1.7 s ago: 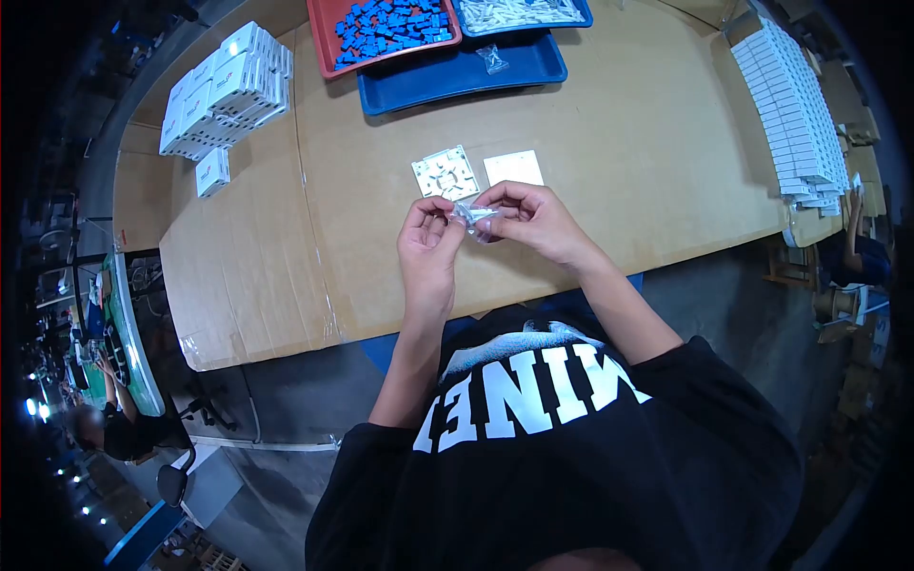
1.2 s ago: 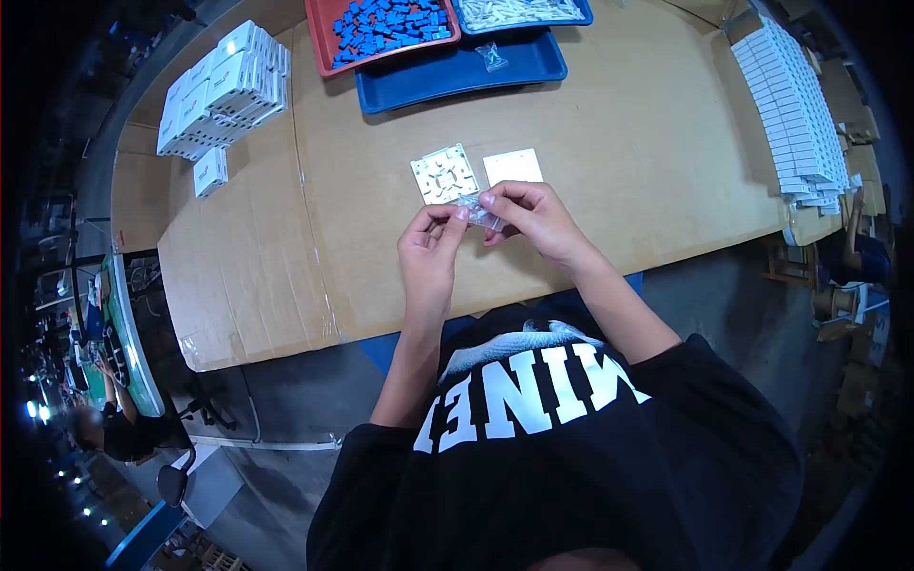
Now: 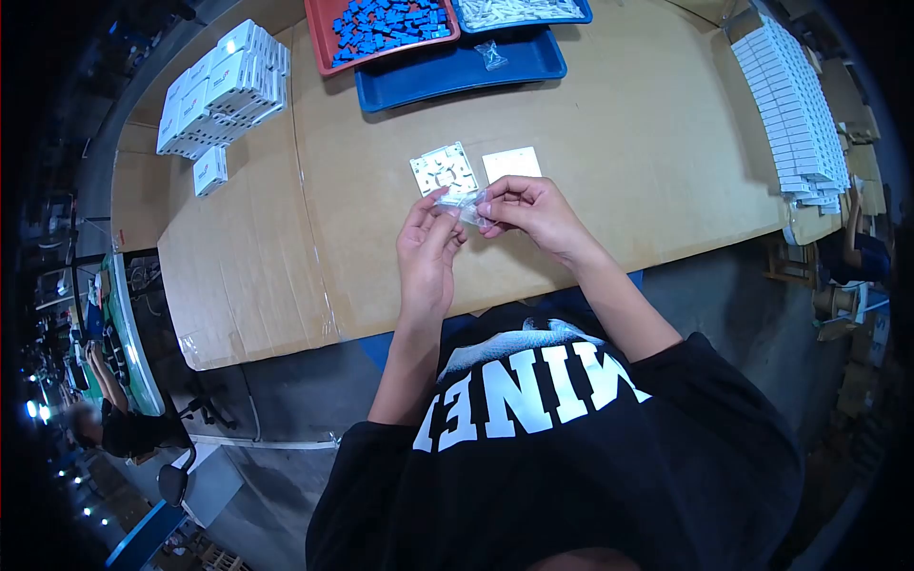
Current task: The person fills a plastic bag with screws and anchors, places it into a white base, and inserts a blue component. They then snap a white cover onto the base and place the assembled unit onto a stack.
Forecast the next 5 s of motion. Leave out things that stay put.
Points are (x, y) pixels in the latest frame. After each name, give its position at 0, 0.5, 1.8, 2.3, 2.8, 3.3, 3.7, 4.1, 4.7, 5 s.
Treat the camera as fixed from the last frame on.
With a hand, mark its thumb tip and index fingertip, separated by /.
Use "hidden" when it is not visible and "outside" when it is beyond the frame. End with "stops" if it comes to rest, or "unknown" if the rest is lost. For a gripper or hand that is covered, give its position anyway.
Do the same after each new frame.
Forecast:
small clear plastic bag of screws and anchors: (466, 211) (470, 205) (444, 178) (450, 186) stops
left hand: (451, 212)/(445, 195) (450, 213)/(449, 198) (430, 184)/(424, 177) (439, 202)/(435, 192) (451, 210)/(450, 192) (457, 220)/(451, 194) (460, 219)/(450, 192) (461, 226)/(451, 195) stops
right hand: (485, 208)/(479, 203) (490, 198)/(476, 186) (462, 177)/(458, 169) (469, 183)/(470, 178) (475, 184)/(473, 183) (485, 191)/(485, 189) (479, 190)/(477, 187) (479, 190)/(474, 185) (477, 187)/(471, 182) (473, 184)/(467, 179)

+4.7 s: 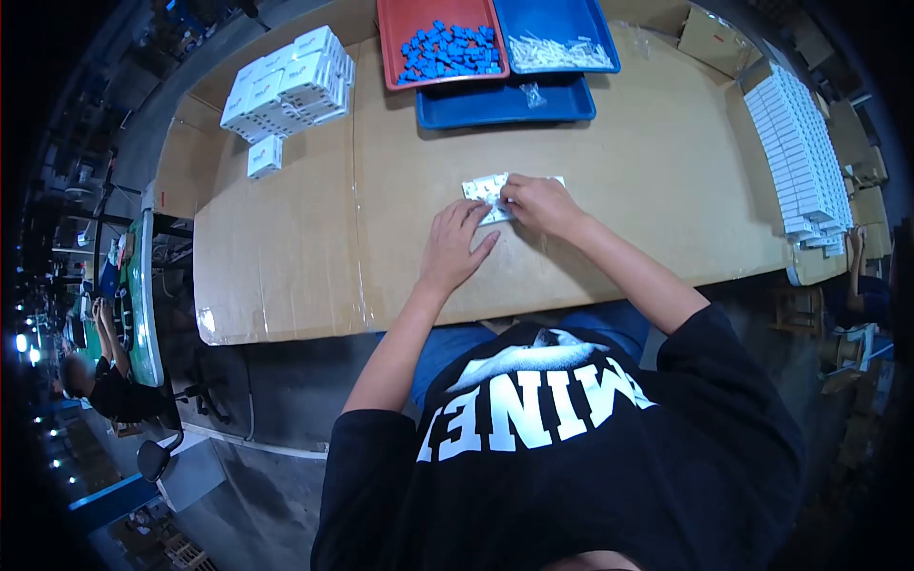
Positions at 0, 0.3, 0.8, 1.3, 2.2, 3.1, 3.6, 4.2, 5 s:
small blue plastic connector: hidden hidden hidden hidden outside (565, 114) (556, 148) (568, 151) (508, 174)
left hand: (495, 236)/(487, 209) (495, 233)/(485, 204) (490, 226)/(468, 183) (487, 228)/(464, 182) (490, 229)/(467, 185) (496, 240)/(460, 202) stops
right hand: (513, 204)/(508, 199) (511, 200)/(505, 196) (470, 78)/(467, 79) (426, 32)/(422, 25) (507, 2)/outside (582, 116)/(569, 98) (574, 149)/(553, 128) (589, 154)/(561, 128) (513, 185)/(511, 168)

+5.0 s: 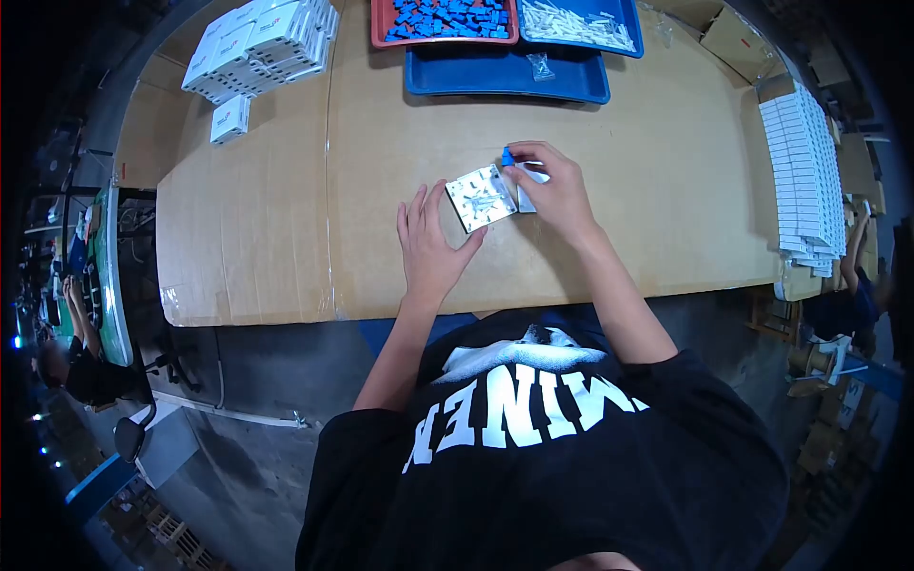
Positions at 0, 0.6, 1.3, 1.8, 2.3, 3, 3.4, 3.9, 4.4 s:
small clear plastic bag of screws and anchors: (483, 203) (483, 203) (483, 203) (483, 203) (483, 203) (444, 213) (450, 217) (498, 227) (514, 236)
white square plastic base: (481, 198) (467, 209) (466, 210) (466, 203) (477, 194) (452, 218) (457, 223) (510, 237) (526, 245)
white square plastic cover with logo: (530, 188) (530, 188) (530, 188) (530, 188) (541, 188) (527, 210) (540, 182) (583, 171) (535, 202)
small blue plastic connector: (507, 157) (455, 189) (453, 186) (465, 184) (485, 171) (481, 229) (484, 234) (534, 251) (549, 255)
left hand: (483, 231)/(443, 187) (477, 233)/(441, 186) (476, 232)/(440, 184) (475, 233)/(444, 184) (481, 232)/(447, 181) (416, 201)/(464, 178) (416, 205)/(474, 186) (478, 211)/(531, 210) (493, 213)/(539, 210)
right hand: (512, 172)/(511, 151) (466, 200)/(456, 185) (466, 200)/(453, 182) (464, 213)/(458, 186) (552, 217)/(542, 182) (533, 221)/(534, 188) (540, 202)/(539, 165) (614, 154)/(568, 136) (542, 208)/(517, 191)

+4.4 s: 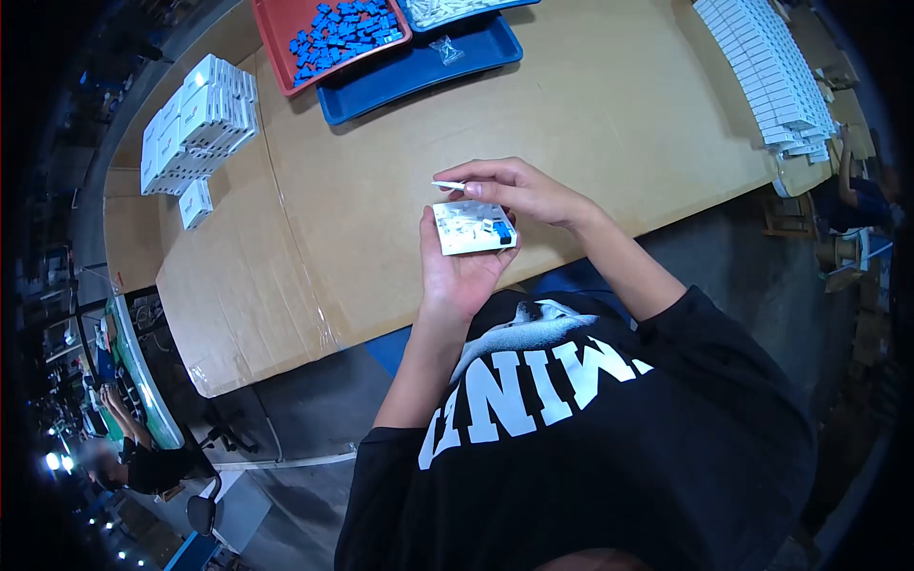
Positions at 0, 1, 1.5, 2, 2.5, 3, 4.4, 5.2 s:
white square plastic base: (473, 228) (469, 237) (469, 237) (471, 248) (452, 265) (460, 281) hidden hidden
white square plastic cover with logo: (460, 186) (454, 214) (454, 216) (454, 228) (462, 247) (470, 260) (448, 285) (423, 248)
left hand: (431, 209)/(474, 190) (431, 210)/(467, 196) (441, 212)/(473, 200) (436, 217)/(471, 203) (404, 225)/(459, 207) (392, 233)/(471, 210) (467, 305)/(462, 259) (406, 275)/(404, 213)
right hand: (464, 189)/(440, 181) (449, 216)/(434, 212) (439, 216)/(450, 231) (449, 232)/(441, 230) (467, 270)/(435, 228) (480, 293)/(439, 236) (493, 299)/(453, 253) (471, 284)/(449, 199)

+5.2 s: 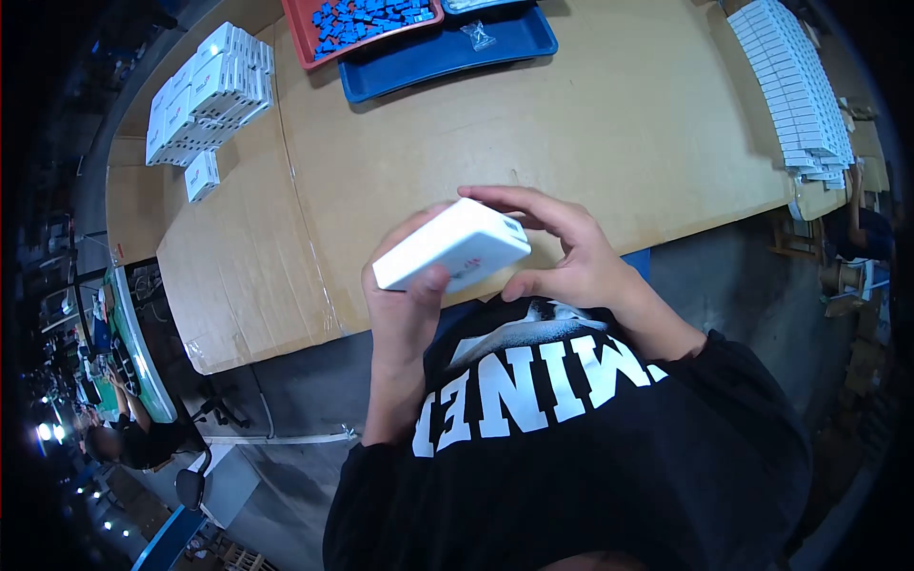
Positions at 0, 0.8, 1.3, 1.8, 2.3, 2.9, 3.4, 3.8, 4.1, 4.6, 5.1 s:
white square plastic base: hidden hidden (490, 251) (487, 292) hidden hidden hidden hidden hidden hidden hidden
white square plastic cover with logo: (453, 248) (477, 267) (490, 232) (481, 274) (484, 257) (480, 234) (503, 233) (481, 223) (488, 228) (477, 226) (487, 216)
left hand: (436, 278)/(431, 206) (491, 285)/(478, 245) (471, 276)/(424, 213) (496, 306)/(483, 249) (486, 282)/(461, 228) (476, 263)/(460, 226) (488, 268)/(470, 233) (488, 244)/(468, 212) (486, 250)/(471, 221) (468, 218)/(441, 189) (487, 224)/(469, 199)
right hand: (501, 290)/(483, 197) (503, 283)/(494, 243) (510, 275)/(492, 213) (503, 297)/(488, 250) (506, 281)/(491, 238) (512, 260)/(499, 209) (519, 258)/(508, 216) (508, 240)/(492, 197) (514, 238)/(502, 199) (505, 235)/(497, 195) (510, 218)/(494, 194)

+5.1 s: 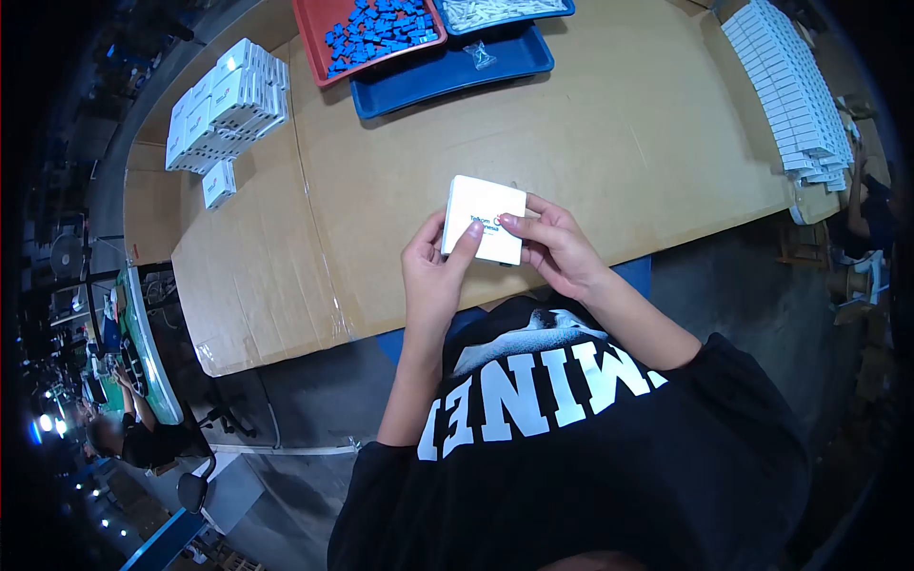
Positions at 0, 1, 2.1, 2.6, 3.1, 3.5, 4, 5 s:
white square plastic cover with logo: (484, 221) (586, 236) (845, 222) (847, 195) (853, 174) (845, 167) (847, 173) hidden
left hand: (483, 226)/(467, 205) (584, 288)/(589, 243) (744, 253)/(761, 228) (742, 255)/(750, 219) (737, 254)/(746, 219) (735, 254)/(744, 221) (737, 258)/(746, 222) (732, 239)/(739, 219)
right hand: (504, 221)/(491, 200) (580, 276)/(614, 199) (847, 226)/(847, 228) (850, 196)/(846, 201) (852, 168)/(854, 175) (846, 163)/(849, 165) (848, 170)/(852, 170) (739, 235)/(739, 216)

